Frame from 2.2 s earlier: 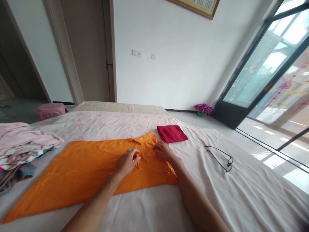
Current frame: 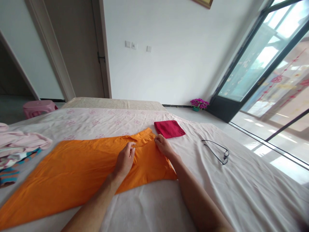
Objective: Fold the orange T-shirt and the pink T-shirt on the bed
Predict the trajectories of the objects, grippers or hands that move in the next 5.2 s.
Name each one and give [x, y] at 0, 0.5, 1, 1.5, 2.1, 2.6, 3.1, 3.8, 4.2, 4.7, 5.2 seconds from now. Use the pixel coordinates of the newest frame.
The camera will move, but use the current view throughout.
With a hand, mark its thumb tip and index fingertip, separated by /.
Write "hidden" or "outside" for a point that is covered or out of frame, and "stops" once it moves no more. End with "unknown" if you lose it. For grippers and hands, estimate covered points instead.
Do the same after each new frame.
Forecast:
orange T-shirt: [99, 168] [99, 168] [93, 171] [83, 178] [79, 178] [79, 178] [79, 178] [79, 178] [90, 170] [88, 167] [62, 188]
left hand: [133, 148]/[136, 145] [134, 150]/[135, 147] [143, 160]/[147, 154] [146, 167]/[147, 154] [142, 171]/[140, 155] [113, 183]/[118, 161] [49, 178]/[53, 163] [69, 157]/[71, 145] [64, 145]/[69, 139] [65, 142]/[71, 140] [39, 167]/[48, 164]
right hand: [156, 140]/[156, 141] [156, 144]/[157, 143] [156, 143]/[157, 144] [147, 150]/[147, 142] [151, 157]/[153, 146] [147, 163]/[148, 150] [146, 162]/[147, 150] [146, 154]/[146, 144] [145, 142]/[142, 139] [142, 131]/[139, 131] [148, 153]/[144, 155]

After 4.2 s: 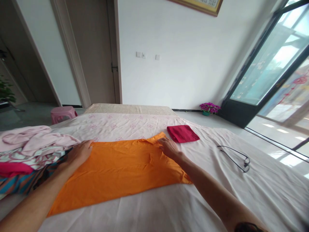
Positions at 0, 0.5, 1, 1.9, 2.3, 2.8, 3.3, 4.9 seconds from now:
orange T-shirt: [125, 168] [124, 166] [120, 177] [111, 179] [119, 178] [118, 176] [117, 174] [126, 172]
left hand: [91, 146]/[94, 141] [91, 143]/[95, 142] [77, 164]/[82, 163] [140, 180]/[143, 173] [159, 172]/[164, 174] [162, 177]/[167, 178] [165, 174]/[164, 177] [63, 171]/[66, 164]
right hand: [161, 146]/[158, 143] [158, 136]/[155, 136] [166, 157]/[162, 158] [177, 154]/[179, 156] [178, 154]/[176, 151] [176, 148]/[176, 150] [178, 150]/[178, 148] [159, 162]/[158, 152]

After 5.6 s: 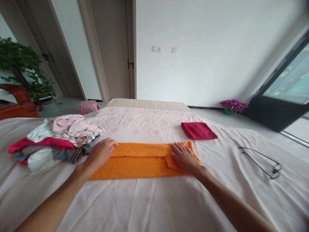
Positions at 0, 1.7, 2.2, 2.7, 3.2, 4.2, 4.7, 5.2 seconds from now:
orange T-shirt: [142, 160] [141, 160] [145, 160] [151, 160] [164, 160] [164, 160] [161, 160] [147, 160]
left hand: [112, 147]/[119, 147] [103, 154]/[105, 150] unknown
right hand: [171, 154]/[170, 145] [189, 157]/[189, 147] [163, 168]/[160, 153] [165, 166]/[161, 153] [173, 159]/[166, 150] [158, 163]/[156, 149] [162, 167]/[160, 151] [157, 152]/[150, 150]

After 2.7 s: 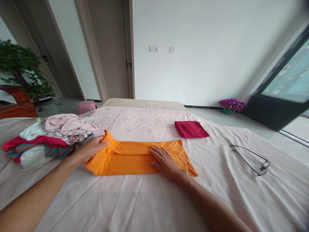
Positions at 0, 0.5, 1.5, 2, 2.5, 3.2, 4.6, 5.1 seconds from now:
orange T-shirt: [139, 157] [154, 157] [153, 157] [150, 157] [134, 156] [155, 161] hidden [134, 159]
left hand: [114, 145]/[112, 144] [142, 148]/[141, 148] [130, 154]/[129, 143] [129, 151]/[128, 150] [119, 143]/[120, 140] [149, 146]/[151, 141] unknown
right hand: [153, 162]/[150, 150] [160, 156]/[155, 147] [146, 160]/[145, 147] [149, 164]/[149, 149] [143, 149]/[138, 147] [159, 151]/[157, 147] [148, 150]/[144, 143] [148, 155]/[144, 148]

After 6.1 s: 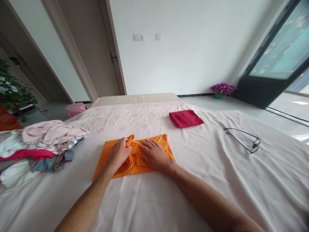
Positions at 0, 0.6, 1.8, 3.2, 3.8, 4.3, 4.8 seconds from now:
orange T-shirt: [135, 156] [137, 156] [134, 155] [159, 154] [136, 151] [136, 152] [131, 150]
left hand: [127, 146]/[129, 142] [140, 152]/[138, 142] unknown
right hand: [142, 156]/[138, 146] [145, 151]/[142, 142] [139, 144]/[134, 142] [164, 148]/[163, 138] [160, 145]/[158, 135] [159, 155]/[153, 150] [160, 160]/[150, 156]

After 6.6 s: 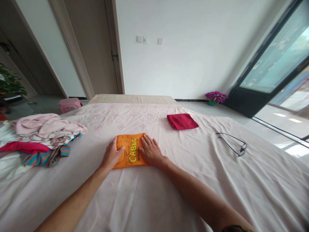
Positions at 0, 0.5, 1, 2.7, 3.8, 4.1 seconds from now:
orange T-shirt: [131, 151] [132, 150] [133, 155] hidden hidden [184, 119]
left hand: [124, 145]/[120, 138] [128, 147]/[129, 146] [125, 153]/[128, 150] [136, 139]/[131, 135] [134, 139]/[134, 137] [132, 139]/[134, 136]
right hand: [139, 148]/[141, 138] [144, 152]/[142, 144] [144, 159]/[136, 164] unknown

